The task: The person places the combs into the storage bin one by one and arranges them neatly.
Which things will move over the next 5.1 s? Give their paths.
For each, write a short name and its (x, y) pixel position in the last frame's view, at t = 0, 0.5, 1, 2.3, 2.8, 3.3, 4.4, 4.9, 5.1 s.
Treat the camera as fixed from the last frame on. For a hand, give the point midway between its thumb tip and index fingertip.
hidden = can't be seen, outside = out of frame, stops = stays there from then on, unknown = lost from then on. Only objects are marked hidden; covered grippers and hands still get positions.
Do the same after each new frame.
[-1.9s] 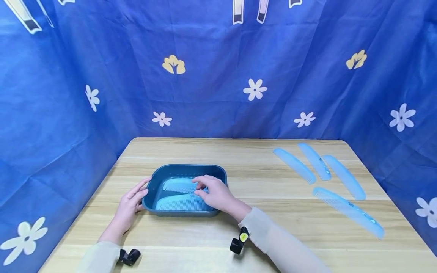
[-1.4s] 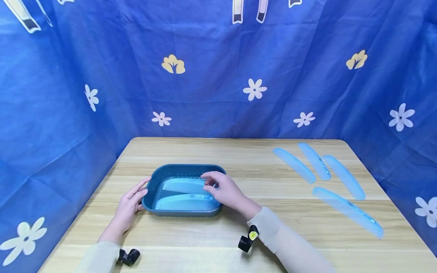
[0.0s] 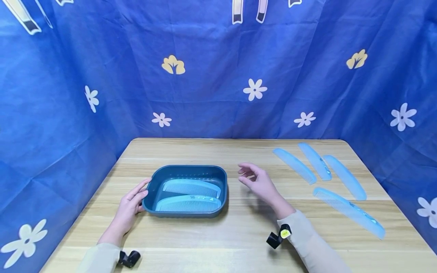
right hand: (228, 172) (241, 174) (257, 179) (294, 190) (315, 192) (332, 194) (339, 207) (337, 210) (336, 210)

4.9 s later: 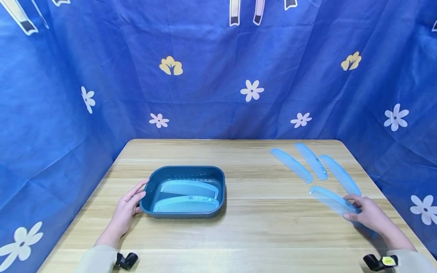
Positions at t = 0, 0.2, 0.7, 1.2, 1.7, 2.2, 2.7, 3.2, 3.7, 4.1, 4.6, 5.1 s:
translucent blue comb: (344, 210) (344, 212) (343, 215) (335, 213) (325, 209) (315, 205) (304, 199) (295, 194) (285, 191) (278, 189) (266, 186) (257, 186)
right hand: (333, 209) (333, 209) (333, 208) (327, 205) (317, 203) (309, 199) (297, 194) (289, 189) (279, 186) (271, 183) (260, 182) (251, 181)

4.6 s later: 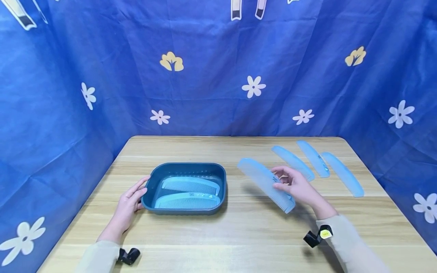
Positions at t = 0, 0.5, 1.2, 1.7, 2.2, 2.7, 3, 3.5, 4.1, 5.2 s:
translucent blue comb: (267, 184) (258, 183) (241, 175) (229, 173) (214, 168) (198, 163) (193, 163) (193, 171) (192, 180) (193, 184)
right hand: (261, 179) (252, 178) (236, 171) (224, 168) (208, 163) (193, 160) (187, 159) (184, 167) (182, 176) (185, 175)

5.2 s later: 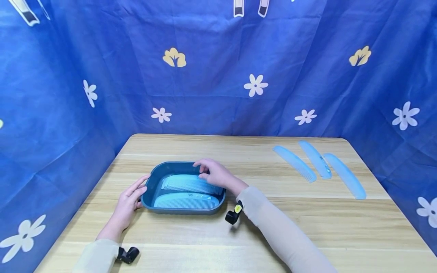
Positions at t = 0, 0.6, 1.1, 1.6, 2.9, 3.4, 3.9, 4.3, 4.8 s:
right hand: (184, 171) (192, 165) (198, 160) (209, 152) (241, 160) (253, 159) (263, 159) (275, 158) (286, 153)

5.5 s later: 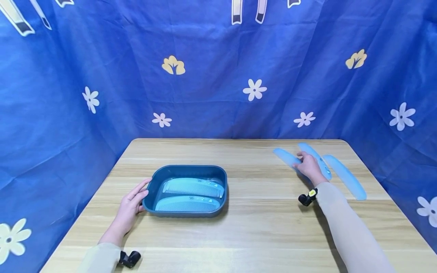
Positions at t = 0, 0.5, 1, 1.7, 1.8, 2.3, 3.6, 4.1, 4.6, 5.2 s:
translucent blue comb: (294, 162) (293, 163) (292, 165) (289, 165) (288, 165) (284, 165) (271, 164) (265, 166) (254, 168) (241, 170)
right hand: (285, 159) (284, 161) (282, 159) (280, 156) (279, 156) (276, 156) (263, 156) (256, 158) (245, 160) (231, 162)

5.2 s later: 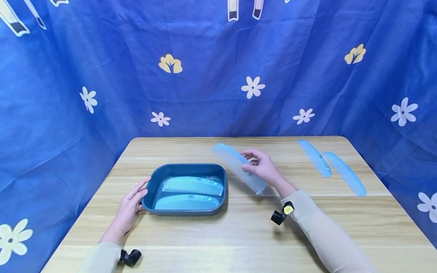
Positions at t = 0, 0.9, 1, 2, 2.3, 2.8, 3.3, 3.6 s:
translucent blue comb: (239, 168) (222, 169) (218, 169) (197, 171) (193, 177) (189, 192) (188, 199) (188, 201)
right hand: (230, 160) (212, 161) (209, 161) (188, 165) (183, 172) (177, 185) (177, 191) (179, 192)

